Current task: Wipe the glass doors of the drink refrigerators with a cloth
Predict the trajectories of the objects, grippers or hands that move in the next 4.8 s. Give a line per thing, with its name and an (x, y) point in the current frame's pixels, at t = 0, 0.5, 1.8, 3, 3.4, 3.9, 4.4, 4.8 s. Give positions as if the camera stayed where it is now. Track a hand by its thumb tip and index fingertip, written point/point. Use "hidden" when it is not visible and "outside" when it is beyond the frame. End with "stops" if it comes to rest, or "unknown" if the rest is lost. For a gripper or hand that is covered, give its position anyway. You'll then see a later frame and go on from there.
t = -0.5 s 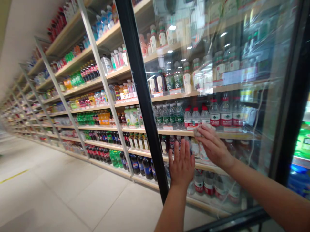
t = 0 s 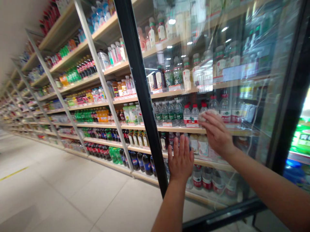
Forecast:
small white cloth: (206, 117) (212, 116) (212, 133) (201, 158) (205, 144) (208, 121) (214, 117) (213, 122)
right hand: (206, 129)/(199, 125) (210, 128)/(204, 124) (214, 143)/(206, 139) (205, 165)/(196, 163) (208, 151)/(198, 149) (209, 132)/(201, 127) (214, 126)/(209, 118) (212, 131)/(205, 124)

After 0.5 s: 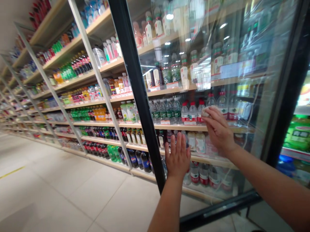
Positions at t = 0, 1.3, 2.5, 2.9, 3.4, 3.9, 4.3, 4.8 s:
small white cloth: (208, 113) (209, 130) (197, 156) (201, 141) (204, 119) (211, 115) (209, 120) (206, 123)
right hand: (207, 126)/(201, 121) (210, 140)/(202, 137) (202, 161)/(193, 160) (204, 148)/(195, 146) (205, 130)/(198, 124) (210, 124)/(205, 116) (208, 129)/(202, 122) (204, 133)/(200, 124)

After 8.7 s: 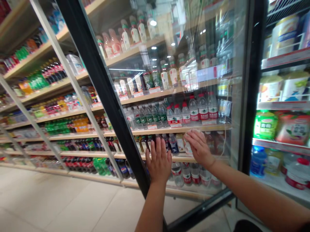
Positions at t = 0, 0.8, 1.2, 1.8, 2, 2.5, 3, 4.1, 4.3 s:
small white cloth: (192, 136) (194, 130) (179, 126) (178, 139) (183, 120) (192, 134) (188, 146) (177, 135) (182, 131)
right hand: (191, 139)/(185, 133) (193, 138)/(187, 131) (180, 136)/(174, 129) (179, 144)/(170, 139) (183, 129)/(176, 122) (191, 142)/(185, 136) (188, 155)/(180, 151) (179, 140)/(170, 135) (181, 136)/(175, 131)

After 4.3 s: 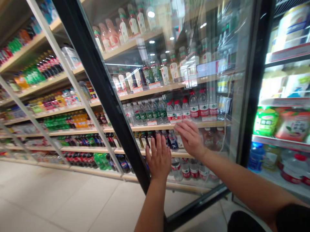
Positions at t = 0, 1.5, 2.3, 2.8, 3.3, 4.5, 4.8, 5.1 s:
small white cloth: (182, 127) (177, 130) (167, 133) (171, 136) (185, 146) (181, 133) (182, 133) (171, 119)
left hand: (167, 147)/(163, 137) (167, 148)/(163, 138) (176, 153)/(175, 139) (175, 144)/(179, 135) (188, 153)/(193, 147) (182, 136)/(187, 128) (180, 136)/(186, 128) (174, 127)/(178, 118)
right hand: (181, 132)/(175, 126) (177, 137)/(168, 133) (176, 143)/(170, 126) (190, 134)/(187, 124) stops

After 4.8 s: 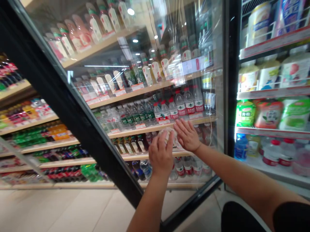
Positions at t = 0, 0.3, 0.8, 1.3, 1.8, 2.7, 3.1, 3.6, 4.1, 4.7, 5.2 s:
small white cloth: (166, 136) (152, 123) (160, 135) (163, 144) (172, 157) (177, 165) (170, 156) (164, 144) (159, 126) (149, 135) (161, 152)
left hand: (165, 139)/(170, 130) (156, 132)/(160, 121) (163, 141)/(166, 131) (163, 149)/(168, 140) (171, 159)/(178, 152) (183, 166)/(187, 161) (172, 156)/(176, 151) (165, 146)/(171, 138) (162, 131)/(167, 120) (152, 141)/(155, 130) (163, 157)/(169, 149)

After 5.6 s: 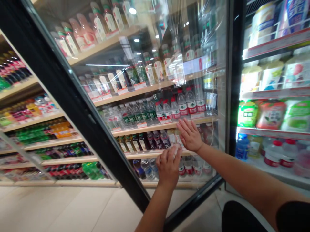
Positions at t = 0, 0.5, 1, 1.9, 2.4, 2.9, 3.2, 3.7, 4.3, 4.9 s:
small white cloth: (173, 151) (171, 155) (178, 156) (171, 148) (164, 136) (159, 132) (169, 153) (173, 159) (163, 150) (163, 146)
left hand: (176, 157)/(181, 150) (175, 158)/(180, 152) (181, 157)/(186, 151) (174, 148)/(178, 141) (168, 138)/(171, 130) (163, 136)/(165, 128) (171, 154)/(176, 146) (175, 161)/(181, 154) (168, 155)/(173, 147) (166, 147)/(171, 139)

